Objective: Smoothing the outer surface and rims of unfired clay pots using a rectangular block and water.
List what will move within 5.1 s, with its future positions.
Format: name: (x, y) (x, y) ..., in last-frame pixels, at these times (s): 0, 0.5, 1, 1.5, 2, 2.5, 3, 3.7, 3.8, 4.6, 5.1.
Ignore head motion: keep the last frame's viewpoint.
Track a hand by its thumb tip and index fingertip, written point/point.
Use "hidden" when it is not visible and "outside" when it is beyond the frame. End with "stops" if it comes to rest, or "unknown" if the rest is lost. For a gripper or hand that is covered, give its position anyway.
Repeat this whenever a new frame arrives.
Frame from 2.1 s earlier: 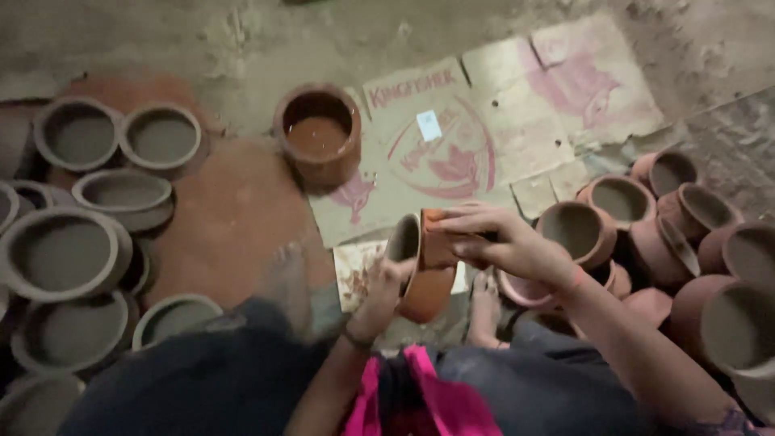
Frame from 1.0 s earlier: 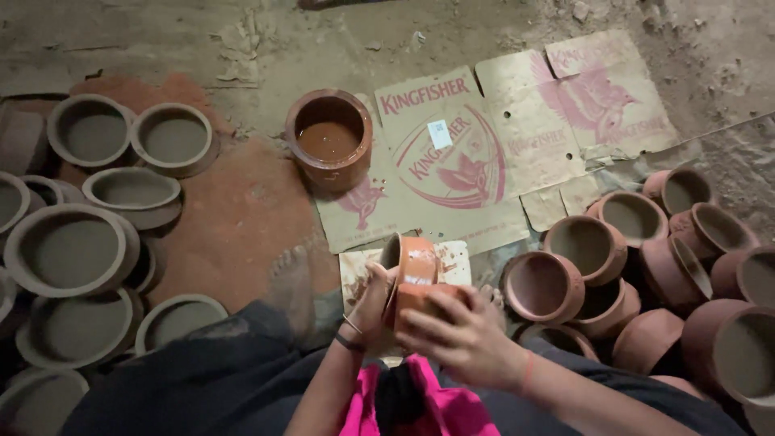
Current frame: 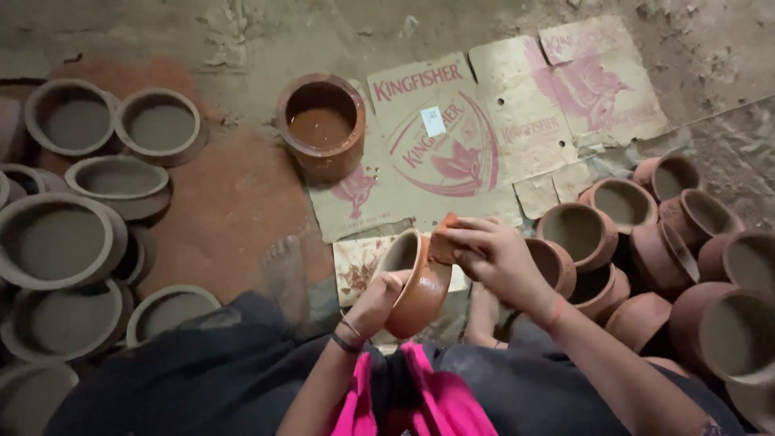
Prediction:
rectangular orange-brown sponge block: (444, 241) (438, 275) (467, 236) (476, 246) (376, 252) (430, 247) (431, 255) (369, 269) (379, 294) (432, 288) (757, 290)
small round clay pot: (414, 283) (413, 287) (385, 280) (387, 264) (400, 268) (391, 265) (391, 265) (398, 260) (398, 260) (405, 261) (417, 259)
left hand: (393, 278)/(434, 282) (373, 262)/(426, 265) (372, 260)/(403, 257) (376, 229)/(394, 238) (324, 234)/(325, 241) (364, 258)/(348, 264) (366, 260)/(345, 268) (331, 249)/(325, 241) (330, 245)/(327, 240) (385, 230)/(398, 242) (393, 231)/(395, 229)
right hand: (460, 257)/(442, 233) (448, 298)/(429, 276) (482, 223)/(472, 212) (499, 238)/(481, 230) (380, 269)/(380, 240) (432, 267)/(416, 244) (430, 281)/(422, 251) (375, 286)/(374, 259) (388, 311)/(379, 288) (444, 304)/(431, 277) (745, 301)/(758, 267)

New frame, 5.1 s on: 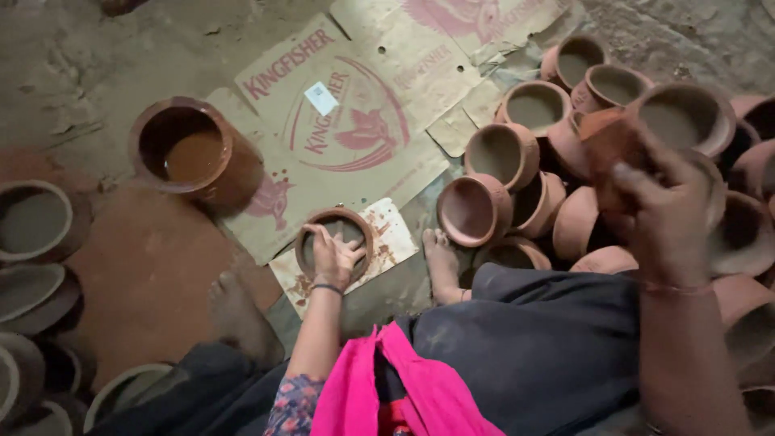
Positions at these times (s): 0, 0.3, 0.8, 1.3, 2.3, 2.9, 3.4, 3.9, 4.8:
rectangular orange-brown sponge block: (618, 157) (758, 180) outside (724, 156) (461, 148) (203, 165) (201, 171) (305, 219) (309, 279)
small round clay pot: (334, 246) (434, 216) (544, 186) (532, 175) (531, 185) stops
small round clay pot: (14, 378) (14, 378) (14, 378) (14, 378) (14, 378) (22, 407) (25, 400) (59, 342) (324, 246)
left hand: (305, 227)/(318, 221) (374, 201)/(416, 185) (524, 141)/(536, 146) (551, 146)/(539, 151) (201, 255)/(199, 253) (39, 367)/(7, 363) (57, 358)/(20, 378) outside (259, 273)/(284, 252)
right hand: (609, 173)/(614, 133) (770, 195)/outside outside outside/(753, 106) (489, 132)/(469, 119) (217, 173)/(194, 162) (210, 176)/(200, 170) (327, 192)/(302, 196) (332, 305)/(308, 277)

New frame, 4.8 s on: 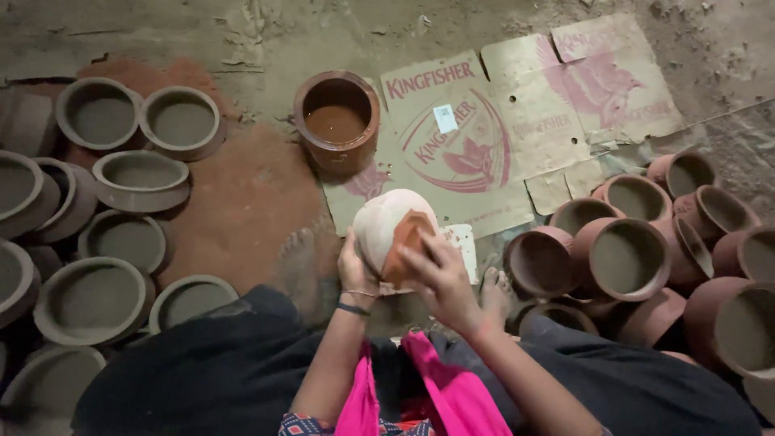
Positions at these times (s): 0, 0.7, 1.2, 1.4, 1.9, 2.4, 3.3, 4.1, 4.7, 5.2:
rectangular orange-brown sponge block: (409, 248) (403, 251) (403, 262) (440, 204) (406, 228) (477, 201) (444, 252) (420, 277) (433, 245) (422, 274)
small round clay pot: (395, 234) (403, 233) (405, 234) (404, 242) (402, 229) (421, 238) (403, 241) (412, 282) (424, 272) (416, 280)
left hand: (348, 229)/(373, 221) (360, 233)/(382, 225) (347, 237)/(385, 223) (342, 241)/(387, 231) (364, 231)/(390, 221) (360, 230)/(393, 217) (364, 239)/(415, 224) (379, 241)/(434, 250) (388, 237)/(439, 245) (382, 234)/(436, 240)
right hand: (417, 279)/(412, 246) (413, 269)/(402, 239) (407, 276)/(403, 248) (437, 209)/(435, 187) (417, 248)/(410, 219) (485, 225)/(481, 189) (456, 269)/(454, 238) (441, 301)/(421, 281) (449, 266)/(429, 246) (443, 297)/(421, 276)

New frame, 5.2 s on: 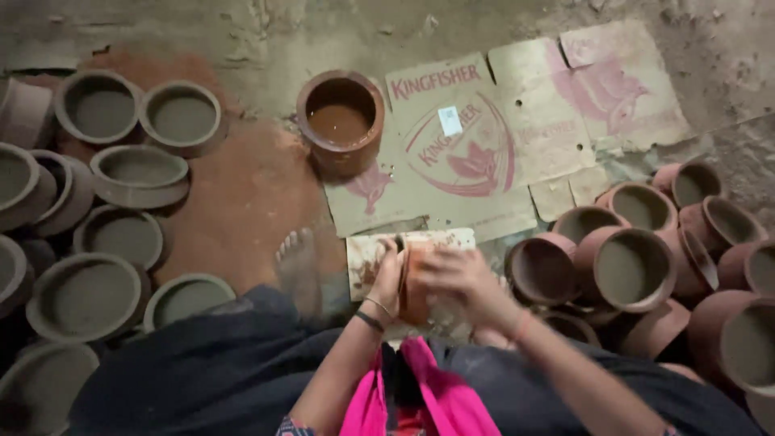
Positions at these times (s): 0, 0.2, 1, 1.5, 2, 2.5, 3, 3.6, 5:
rectangular orange-brown sponge block: (421, 272) (442, 235) (421, 302) (425, 287) (425, 279) (475, 224) (433, 252) (481, 248) (405, 239)
small round clay pot: (415, 279) (425, 263) (416, 279) (419, 267) (419, 259) (435, 273) (417, 268) (377, 267) (385, 263)
left hand: (380, 230)/(434, 238) (396, 244)/(444, 252) (387, 235)/(446, 248) (398, 236)/(441, 247) (388, 228)/(436, 237) (409, 259)/(440, 274) (394, 249)/(424, 250) (385, 248)/(413, 262) (362, 263)/(344, 261)
right hand: (441, 296)/(421, 275) (456, 254)/(442, 226) (437, 318)/(416, 301) (441, 313)/(420, 299) (443, 296)/(416, 292) (477, 222)/(463, 208) (441, 272)/(423, 249) (501, 234)/(487, 225) (414, 263)/(396, 245)

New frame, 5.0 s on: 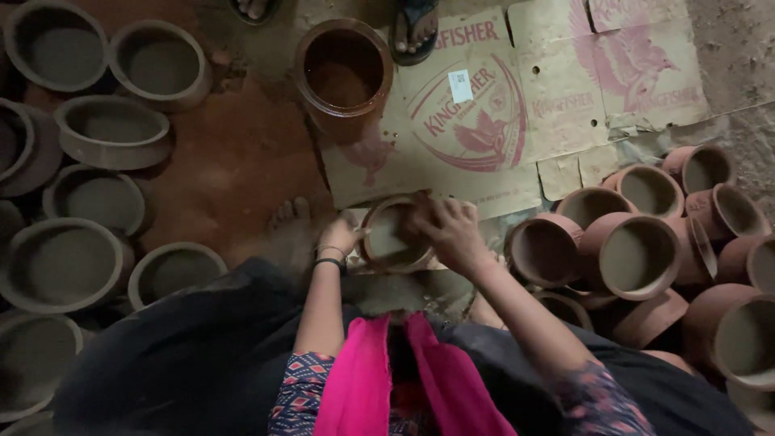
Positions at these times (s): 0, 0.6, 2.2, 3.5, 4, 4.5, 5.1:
rectangular orange-brown sponge block: (424, 214) (437, 256) outside (730, 245) (713, 250) (699, 254) (582, 251)
small round clay pot: (397, 235) (397, 228) (561, 169) (594, 189) stops
small round clay pot: (114, 131) (114, 131) (114, 131) (114, 131) (114, 131) (115, 158) (416, 223)
left hand: (370, 232)/(351, 227) (365, 227)/(345, 220) (569, 166)/(564, 177) (254, 141)/(254, 138) (150, 168)/(114, 141) (141, 156)/(138, 164) (349, 199)/(378, 198)
right hand: (431, 240)/(413, 220) (428, 278)/(431, 250) outside (719, 257)/(709, 227) unknown

